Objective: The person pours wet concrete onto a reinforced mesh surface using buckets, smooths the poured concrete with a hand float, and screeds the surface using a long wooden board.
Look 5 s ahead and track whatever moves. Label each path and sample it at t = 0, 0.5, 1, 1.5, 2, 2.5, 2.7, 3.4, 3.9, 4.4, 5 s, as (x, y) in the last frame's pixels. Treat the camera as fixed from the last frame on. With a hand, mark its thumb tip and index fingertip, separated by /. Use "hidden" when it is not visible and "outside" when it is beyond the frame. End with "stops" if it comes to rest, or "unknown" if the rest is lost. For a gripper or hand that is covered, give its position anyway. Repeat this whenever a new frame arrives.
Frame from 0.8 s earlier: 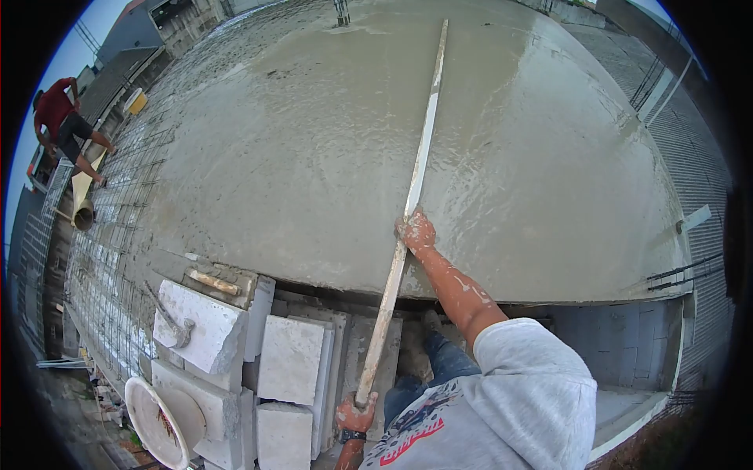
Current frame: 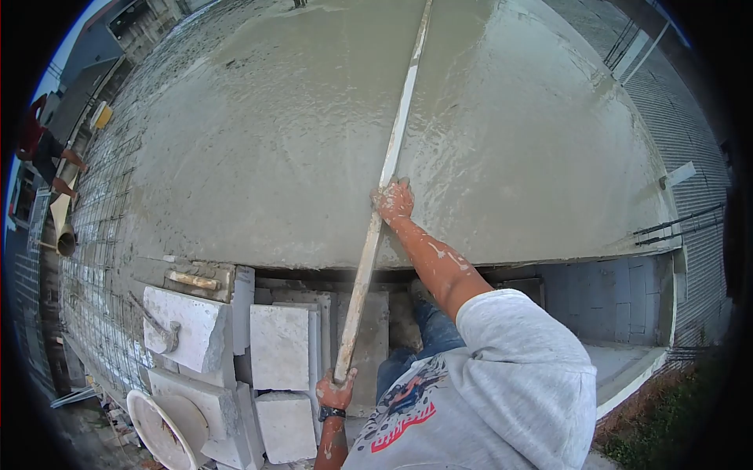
long screed board: (386, 179) (403, 187) (421, 194) (409, 188) (371, 177) (347, 176) (344, 174) (390, 154) (482, 191) (514, 244) (515, 255)
left hand: (355, 373)/(340, 375) (330, 364)/(316, 366) (311, 353)/(295, 351) (322, 362)/(306, 360) (368, 372)/(353, 377) (401, 369)/(388, 376) (403, 368)/(391, 375) (390, 373)/(378, 377) (376, 385)/(364, 380) (359, 389)/(347, 383) (354, 380)/(339, 374)
right hand: (376, 194)/(393, 184) (391, 197)/(404, 197) (403, 201)/(419, 205) (393, 197)/(413, 196) (363, 193)/(379, 187) (344, 199)/(355, 185) (342, 199)/(354, 184) (378, 185)/(395, 175) (458, 214)/(477, 209) (487, 261)/(505, 262) (492, 261)/(516, 264)

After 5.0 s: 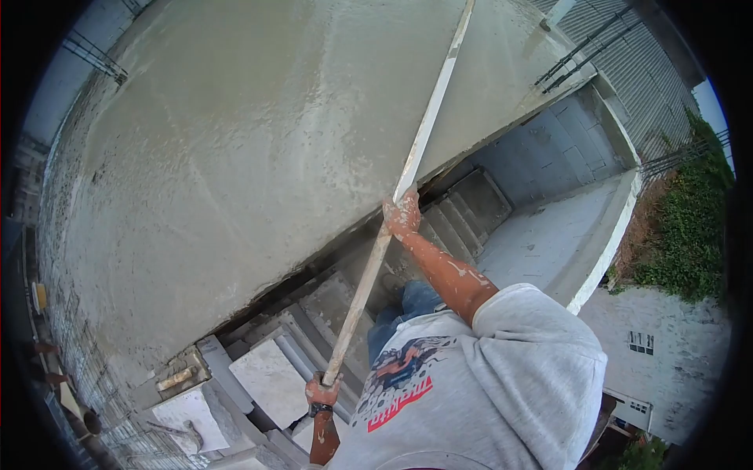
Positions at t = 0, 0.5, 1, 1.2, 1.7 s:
long screed board: (407, 179) (401, 187) (390, 203) (360, 215) (271, 301)
left hand: (341, 376)/(327, 378) (359, 385)/(340, 385) (388, 405)/(372, 409) (393, 416)/(377, 421) (412, 444)/(403, 454)
right hand: (386, 199)/(414, 186) (385, 200)/(408, 186) (374, 223)/(395, 200) (352, 236)/(369, 207) (280, 341)/(285, 308)

